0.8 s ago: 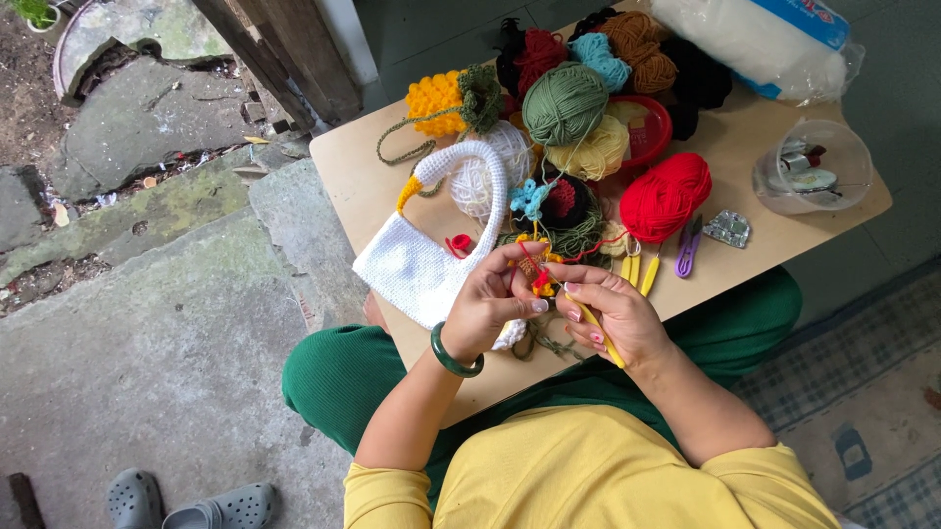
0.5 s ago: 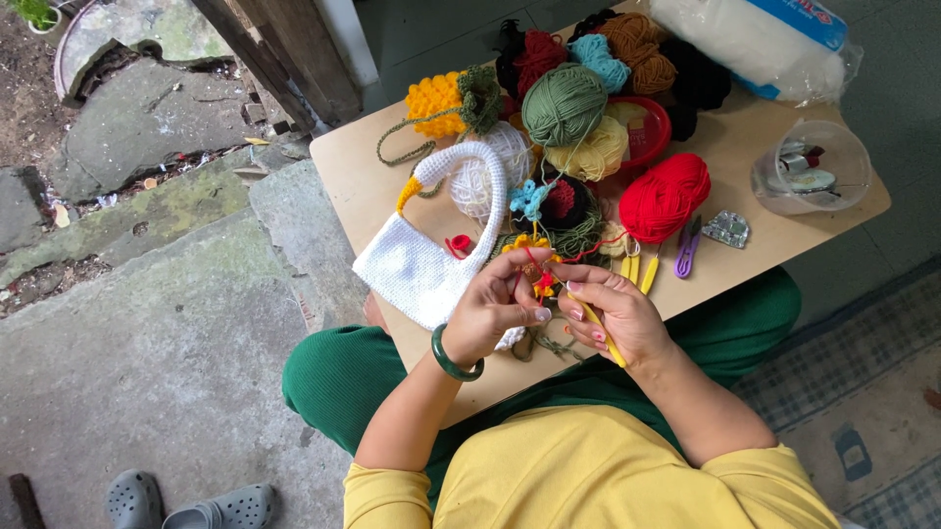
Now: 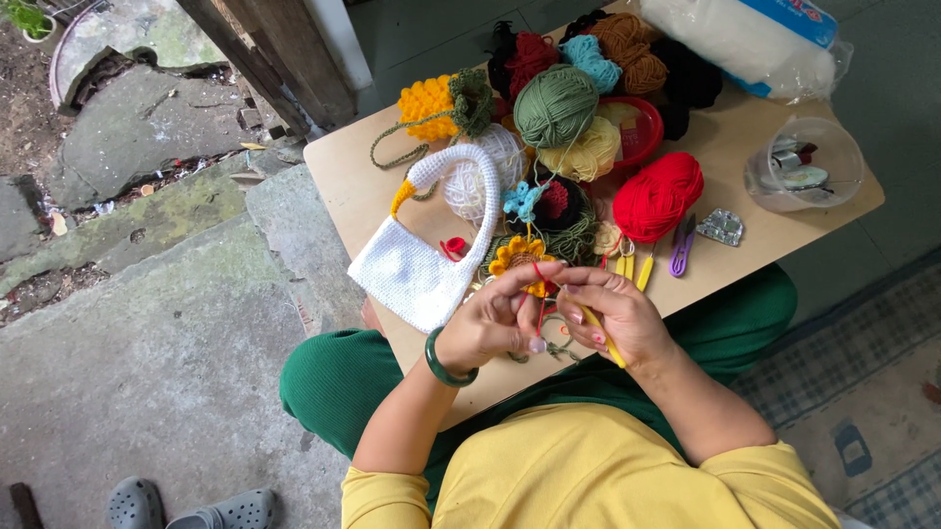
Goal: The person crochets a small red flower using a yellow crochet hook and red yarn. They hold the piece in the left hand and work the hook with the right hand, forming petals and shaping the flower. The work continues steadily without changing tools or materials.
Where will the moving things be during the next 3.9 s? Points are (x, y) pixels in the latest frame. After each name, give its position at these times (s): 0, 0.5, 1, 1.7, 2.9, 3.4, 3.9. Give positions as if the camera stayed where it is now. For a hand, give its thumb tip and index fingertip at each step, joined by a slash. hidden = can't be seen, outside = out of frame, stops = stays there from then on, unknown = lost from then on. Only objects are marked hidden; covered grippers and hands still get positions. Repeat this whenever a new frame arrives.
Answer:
yellow crochet hook: (594, 323) (587, 319) (567, 302) (588, 314) (592, 318) (594, 329) (582, 319)
small red crochet flower: (547, 289) (541, 274) (535, 278) (544, 268) (546, 276) (544, 295) (541, 292)
left hand: (548, 353)/(555, 264) (537, 285)/(525, 221) (525, 284)/(526, 224) (531, 281)/(512, 218) (525, 285)/(516, 230) (510, 304)/(496, 300) (520, 296)/(537, 301)

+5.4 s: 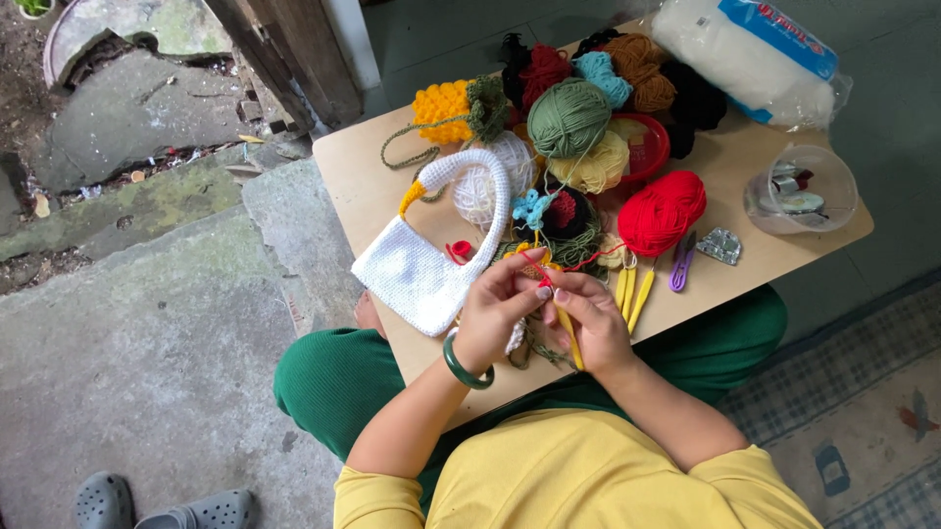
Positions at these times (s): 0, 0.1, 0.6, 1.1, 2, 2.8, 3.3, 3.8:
yellow crochet hook: (566, 325) (560, 315) (576, 318) (577, 317) (690, 421) (576, 322) (581, 318) (571, 311)
small red crochet flower: (545, 285) (542, 289) (543, 298) (535, 293) (676, 361) (535, 277) stops
left hand: (549, 295)/(545, 247) (550, 296)/(544, 250) (546, 306)/(548, 256) (534, 298)/(544, 256) (678, 360)/(697, 347) (538, 283)/(532, 235) stops
right hand: (559, 295)/(548, 269) (554, 302)/(545, 278) (568, 309)/(558, 295) (572, 315)/(559, 304) (688, 394)/(688, 359) (559, 295)/(544, 268) (566, 296)/(552, 272) (564, 303)/(550, 284)

